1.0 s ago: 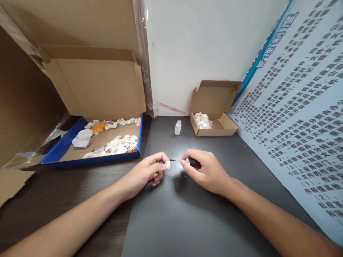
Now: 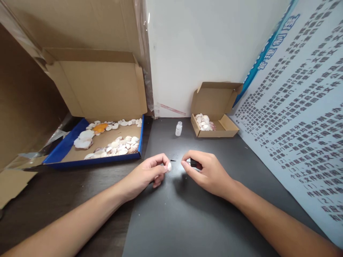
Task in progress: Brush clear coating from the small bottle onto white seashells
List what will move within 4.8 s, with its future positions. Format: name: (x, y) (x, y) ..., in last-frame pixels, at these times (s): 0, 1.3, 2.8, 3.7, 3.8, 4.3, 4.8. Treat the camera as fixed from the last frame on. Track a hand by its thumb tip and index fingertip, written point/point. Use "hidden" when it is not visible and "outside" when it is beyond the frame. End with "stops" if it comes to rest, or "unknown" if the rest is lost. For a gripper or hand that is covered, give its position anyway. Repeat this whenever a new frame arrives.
small black-handled brush: (186, 162) (185, 167) (188, 168) (187, 171) stops
right hand: (183, 164)/(184, 168) (183, 168)/(183, 173) (186, 170)/(188, 173) (186, 173)/(187, 176) (186, 172)/(187, 175) (184, 171)/(184, 174) (184, 173)/(184, 176)

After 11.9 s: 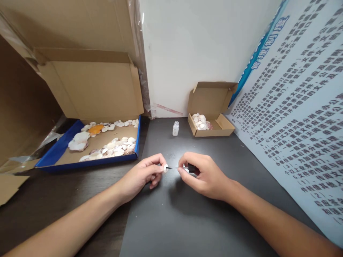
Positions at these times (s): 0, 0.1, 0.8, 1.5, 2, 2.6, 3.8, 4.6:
left hand: (167, 168)/(163, 171) (167, 168)/(163, 171) (164, 167)/(163, 170) (164, 162)/(160, 167) (164, 160)/(156, 167) (163, 160)/(158, 167) (165, 160)/(160, 166) (166, 162)/(160, 166)

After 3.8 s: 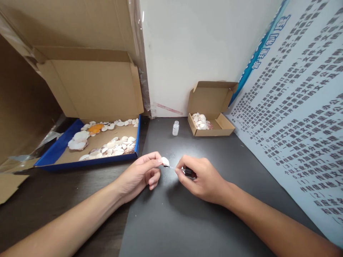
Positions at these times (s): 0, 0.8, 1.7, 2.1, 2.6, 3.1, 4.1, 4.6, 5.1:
small white seashell: (165, 162) (165, 162) (165, 165) (165, 165) (164, 164) (164, 165) (165, 170) (108, 141) hidden
left hand: (165, 160)/(160, 166) (165, 161)/(160, 166) (165, 164)/(164, 169) (166, 166)/(165, 169) (166, 164)/(164, 166) (165, 164)/(163, 167) (167, 170)/(163, 170) (104, 142)/(105, 144) (105, 141)/(102, 143)
right hand: (178, 172)/(182, 176) (181, 171)/(184, 175) (181, 169)/(183, 174) (179, 170)/(180, 173) (179, 169)/(181, 173) (180, 166)/(180, 170) (180, 168)/(179, 172) (177, 164)/(181, 172) (177, 163)/(182, 171)

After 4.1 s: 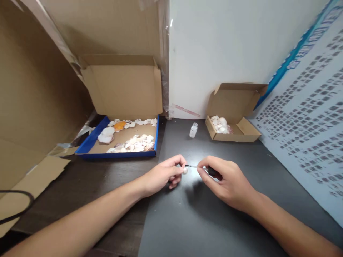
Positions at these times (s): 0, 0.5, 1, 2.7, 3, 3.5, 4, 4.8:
small black-handled brush: (203, 169) (201, 166) (201, 166) (200, 167) (202, 164) (201, 166) (213, 152) (228, 137)
small white seashell: (184, 170) (133, 137) hidden hidden hidden hidden (131, 133) (131, 133)
small clear bottle: (193, 131) (193, 131) (193, 131) (193, 131) (193, 131) (193, 131) (193, 131) (201, 136)
left hand: (187, 170)/(182, 170) (130, 138)/(131, 139) (129, 137)/(126, 138) (134, 131)/(136, 127) (157, 126)/(156, 123) (154, 123)/(153, 122) (180, 129)/(180, 128) (204, 141)/(202, 139)
right hand: (200, 170)/(200, 174) (197, 166)/(200, 174) (197, 165)/(201, 173) (198, 166)/(200, 174) (199, 163)/(201, 170) (198, 165)/(200, 172) (209, 152)/(208, 156) (229, 139)/(226, 139)

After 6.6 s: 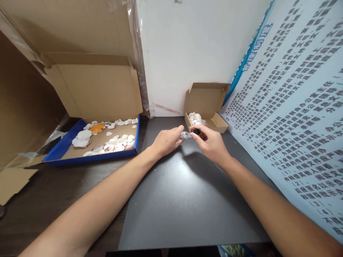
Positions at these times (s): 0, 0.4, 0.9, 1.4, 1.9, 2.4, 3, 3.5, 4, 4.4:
small black-handled brush: (192, 133) (193, 133) (197, 129) (198, 129) (197, 130) (195, 133) (193, 137) (188, 143) (176, 147) (175, 149)
small clear bottle: (184, 135) (184, 135) (184, 134) (181, 133) (182, 132) (174, 129) (168, 126) stops
left hand: (183, 139)/(181, 135) (181, 138)/(180, 135) (181, 138)/(180, 134) (180, 137)/(178, 134) (181, 137)/(178, 134) (178, 133)/(173, 133) (170, 131)/(168, 129) (164, 151)/(166, 145) (166, 154)/(166, 150) (168, 155)/(164, 151)
right hand: (192, 134)/(189, 131) (194, 133)/(192, 130) (196, 129)/(199, 130) (196, 129)/(199, 131) (195, 130)/(198, 131) (195, 129)/(198, 133) (194, 129)/(196, 139) (190, 134)/(191, 139) (180, 151)/(177, 148) (177, 152)/(175, 152)

